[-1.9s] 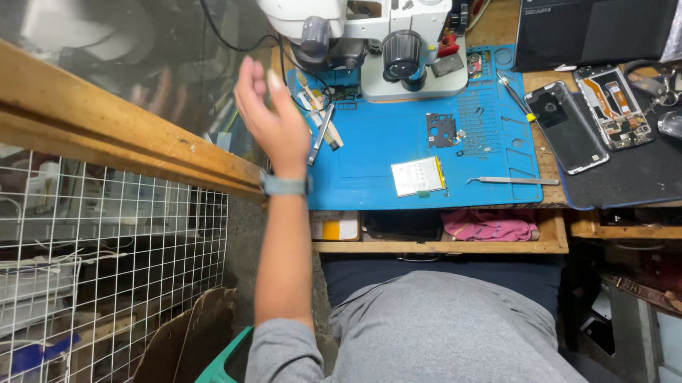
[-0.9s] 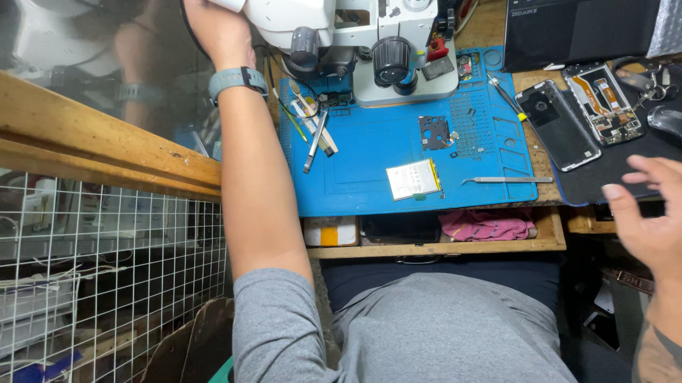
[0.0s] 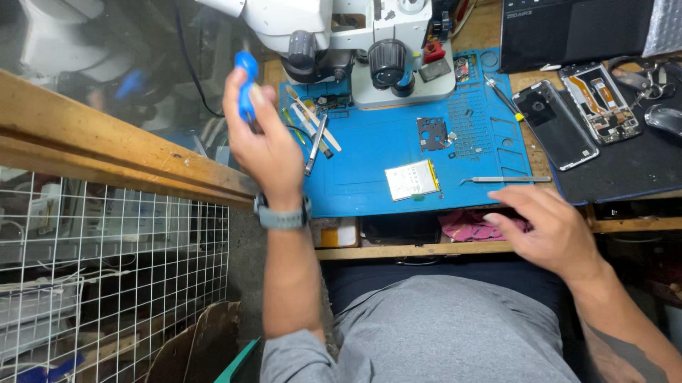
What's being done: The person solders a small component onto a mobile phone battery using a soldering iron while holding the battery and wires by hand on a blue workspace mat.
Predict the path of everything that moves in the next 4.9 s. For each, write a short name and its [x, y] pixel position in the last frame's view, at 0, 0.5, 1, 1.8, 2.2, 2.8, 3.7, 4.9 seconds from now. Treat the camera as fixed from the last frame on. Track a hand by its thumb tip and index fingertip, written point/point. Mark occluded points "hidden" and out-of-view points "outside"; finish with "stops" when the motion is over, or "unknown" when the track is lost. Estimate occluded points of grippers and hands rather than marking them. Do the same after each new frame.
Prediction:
blue-handled soldering iron: [246, 94] [357, 196] [453, 213] [507, 158] [536, 148] [563, 146] [568, 145] [500, 170]
curved-tip metal tweezers: [506, 179] [506, 179] [506, 179] [506, 179] [511, 158] [523, 161] stops
silver phone battery with yellow edge: [411, 179] [411, 179] [411, 179] [429, 168] [458, 151] stops
left hand: [256, 88]/[241, 68] [391, 254]/[378, 231] [467, 281]/[473, 262] [418, 200]/[412, 165] [454, 129]/[448, 112] [483, 62]/[478, 72] [488, 51]/[489, 50] [392, 178]/[393, 165]
right hand: [489, 218]/[497, 196] [403, 236]/[391, 212] [440, 254]/[440, 235] [491, 193]/[495, 179] [506, 170]/[519, 164] [512, 167]/[538, 160] [515, 167]/[542, 158] [506, 194]/[513, 182]

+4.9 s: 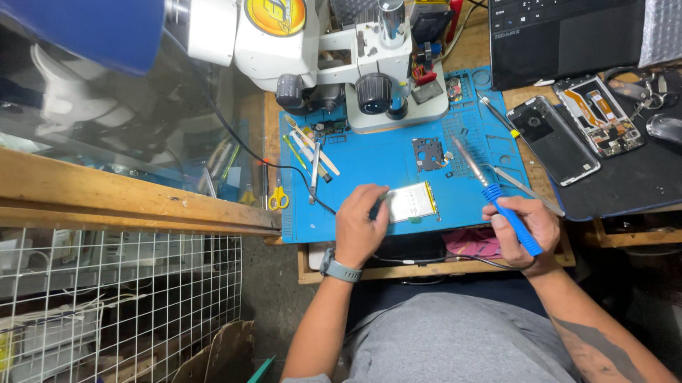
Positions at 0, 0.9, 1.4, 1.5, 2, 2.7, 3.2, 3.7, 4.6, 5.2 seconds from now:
blue-handled soldering iron: [490, 190] [500, 219] [500, 219] [500, 219] [499, 217] [504, 216] [501, 218] [501, 218] [523, 208] [579, 215]
left hand: [384, 201]/[384, 189] [419, 194]/[420, 188] [422, 193]/[423, 193] [423, 190]/[423, 193] [423, 187]/[423, 189] [436, 241]/[430, 209] [437, 240]/[431, 208] [437, 241]/[432, 209] [424, 208]/[413, 195] [522, 191]/[516, 186]
right hand: [498, 214]/[505, 201] [531, 223]/[523, 220] [530, 222]/[522, 219] [531, 222]/[523, 219] [530, 220]/[522, 217] [523, 213]/[531, 218] [521, 217]/[526, 219] [521, 217]/[525, 219] [539, 224]/[546, 218] [572, 254]/[586, 235]

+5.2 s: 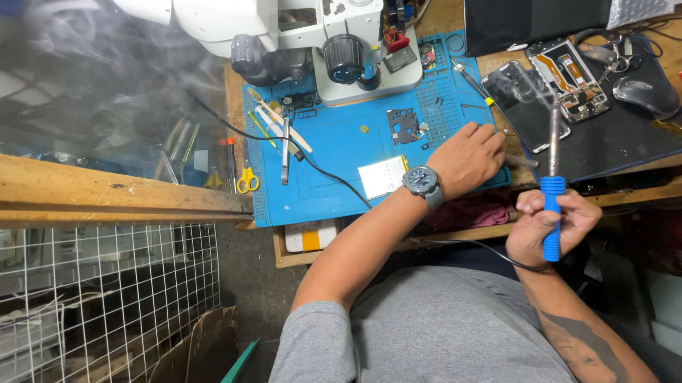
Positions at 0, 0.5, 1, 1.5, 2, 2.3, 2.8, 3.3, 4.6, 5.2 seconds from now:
blue-handled soldering iron: [553, 181] [491, 179] [480, 188] stops
curved-tip metal tweezers: [514, 159] [354, 140] [356, 145] [370, 160] [364, 165] [361, 174] [361, 180] stops
left hand: [498, 161]/[492, 156] [359, 149]/[359, 138] [366, 167]/[364, 159] [361, 176]/[365, 161] [374, 180]/[358, 164] [386, 191]/[358, 169] [385, 200]/[364, 172] stops
right hand: [548, 220]/[560, 201] [518, 181]/[514, 184] [511, 181]/[503, 187] stops

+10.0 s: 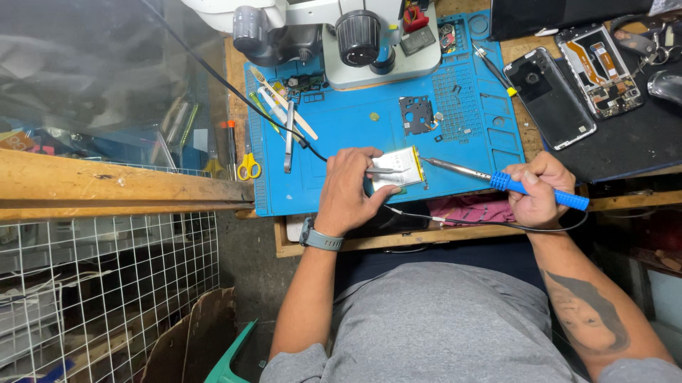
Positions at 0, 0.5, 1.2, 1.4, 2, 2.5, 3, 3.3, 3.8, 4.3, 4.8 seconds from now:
blue-handled soldering iron: [498, 181] [498, 181] [499, 182] [500, 182] [501, 174] [496, 187] [498, 149] [506, 157] stops
left hand: [398, 190]/[374, 168] [398, 190]/[375, 166] [397, 190]/[374, 166] [397, 190]/[374, 168] [397, 190]/[374, 169] [395, 191]/[375, 168] [375, 166]/[365, 159] [380, 161]/[374, 157] [387, 171]/[381, 163] stops
right hand: [530, 175]/[524, 181] [530, 174]/[525, 184] [530, 175]/[525, 185] [530, 175]/[525, 185] [532, 161]/[531, 173] [520, 183]/[523, 188] [516, 171]/[520, 159] [553, 144]/[541, 153] [545, 130]/[529, 153] [544, 130]/[528, 152] [539, 126]/[528, 148]

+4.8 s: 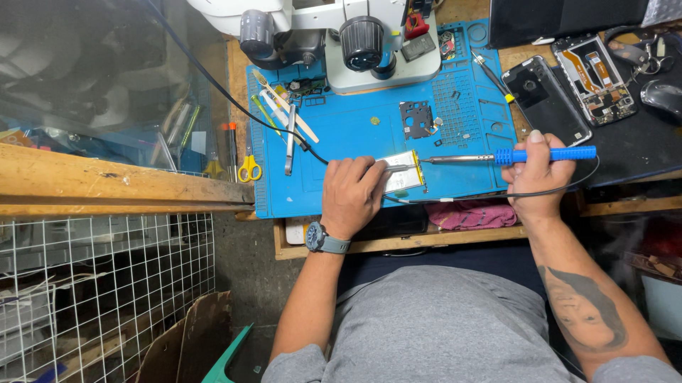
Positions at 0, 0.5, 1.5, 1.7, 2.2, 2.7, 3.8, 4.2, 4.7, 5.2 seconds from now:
blue-handled soldering iron: [501, 157] [501, 157] [500, 162] [505, 160] [500, 162] [502, 162] [514, 173] [512, 166] stops
curved-tip metal tweezers: [388, 168] [388, 168] [388, 168] [388, 168] [369, 151] [355, 144] [360, 138] stops
left hand: [387, 173]/[384, 164] [388, 174]/[385, 164] [387, 174]/[384, 166] [388, 174]/[383, 165] [365, 159]/[360, 150] [347, 164]/[345, 143] [402, 185]/[404, 150] stops
right hand: [536, 131]/[525, 153] [528, 138]/[524, 151] [526, 149]/[524, 159] [533, 145]/[532, 158] [529, 147]/[530, 158] [531, 149]/[532, 158] [555, 164]/[547, 173] [549, 157]/[541, 166] [546, 151]/[539, 161] [546, 151]/[542, 163]

